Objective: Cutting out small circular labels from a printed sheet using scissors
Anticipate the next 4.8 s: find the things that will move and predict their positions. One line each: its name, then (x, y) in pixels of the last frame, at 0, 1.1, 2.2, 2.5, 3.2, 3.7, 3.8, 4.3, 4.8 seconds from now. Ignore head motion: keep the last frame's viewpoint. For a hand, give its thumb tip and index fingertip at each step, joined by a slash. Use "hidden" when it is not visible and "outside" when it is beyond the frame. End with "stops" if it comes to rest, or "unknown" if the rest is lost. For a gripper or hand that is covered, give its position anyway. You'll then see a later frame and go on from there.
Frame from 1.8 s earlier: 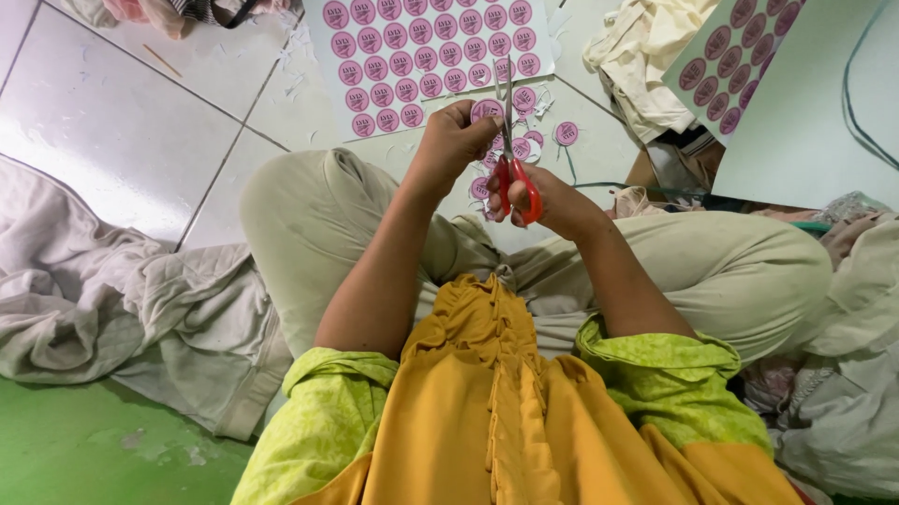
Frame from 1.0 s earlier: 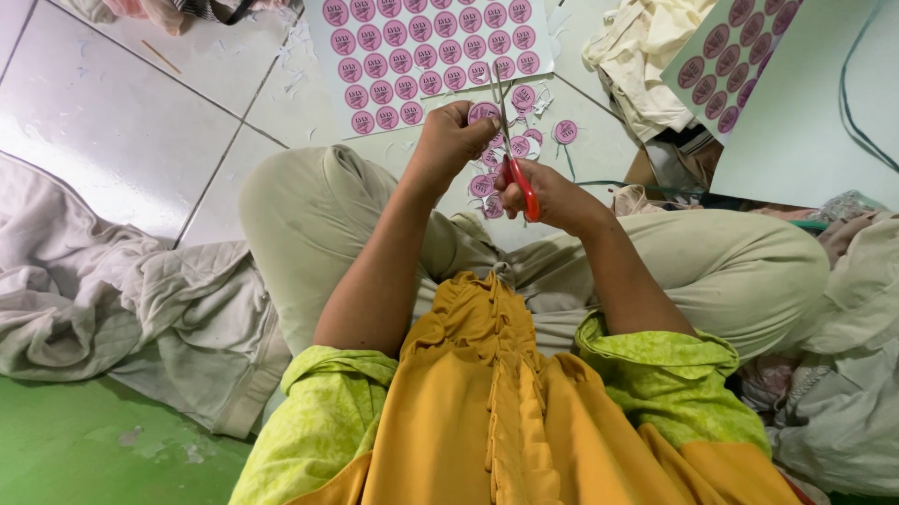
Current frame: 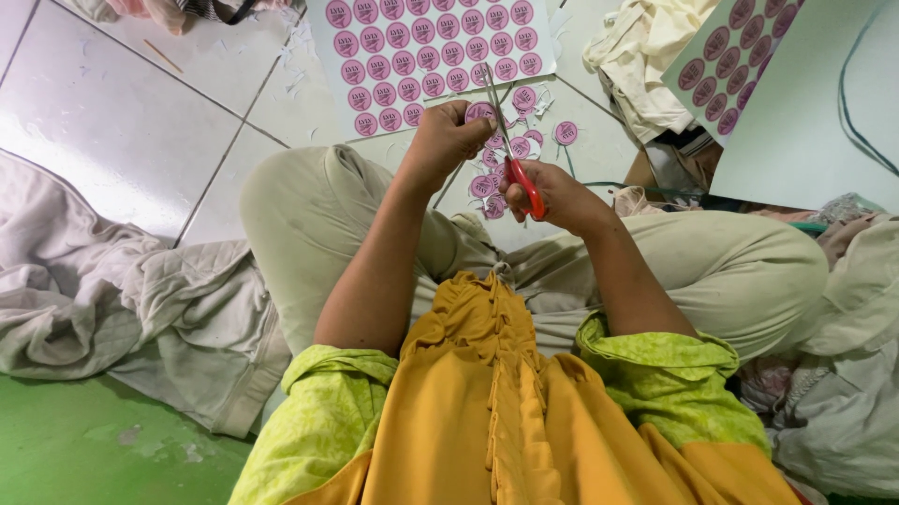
red-handled scissors: (507, 149) (509, 151) (507, 151) (507, 151) (548, 125) (528, 138) (523, 143) (520, 154) (519, 158)
left hand: (491, 125)/(483, 131) (494, 126)/(490, 129) (491, 125)/(484, 127) (491, 125)/(483, 129) (502, 128)/(495, 128) (507, 120)/(503, 130) (505, 116)/(504, 132) (513, 131)/(495, 148) (501, 143)/(488, 155)
right hand: (507, 195)/(505, 193) (509, 197)/(505, 192) (506, 196)/(506, 189) (501, 194)/(507, 190) (522, 155)/(529, 162) (515, 180)/(513, 171) (514, 187)/(511, 178) (525, 201)/(515, 195) (525, 208)/(517, 199)

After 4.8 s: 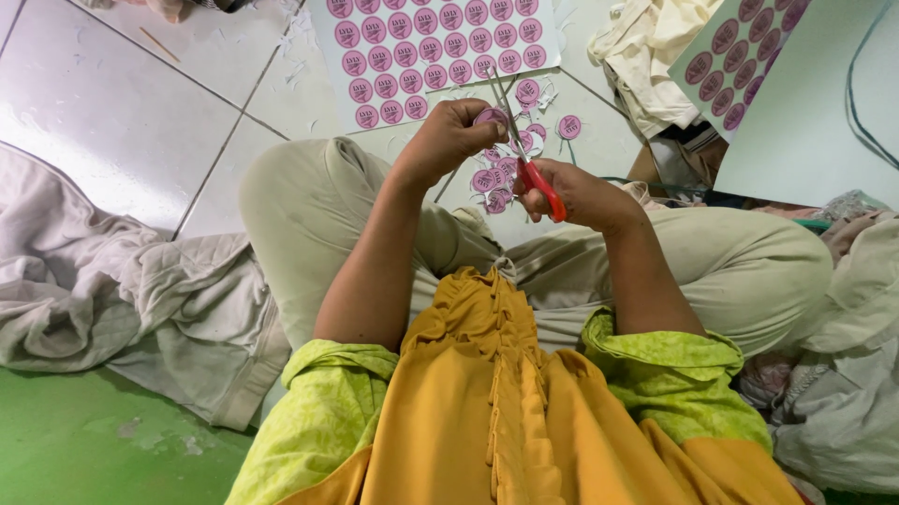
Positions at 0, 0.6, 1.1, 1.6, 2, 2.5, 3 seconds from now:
red-handled scissors: (521, 151) (521, 153) (527, 156) (544, 129) (516, 145) stops
round pink label: (492, 122) (487, 127) (487, 128) (497, 107) (494, 101) stops
left hand: (504, 136)/(491, 147) (496, 140)/(482, 148) (497, 141)/(487, 148) (503, 114)/(499, 121) (497, 105)/(494, 119) stops
right hand: (527, 202)/(518, 194) (530, 209)/(526, 196) (532, 205)/(539, 197) (531, 165)/(525, 166) (511, 185)/(500, 179) (504, 175)/(499, 178) (504, 167)/(504, 179)

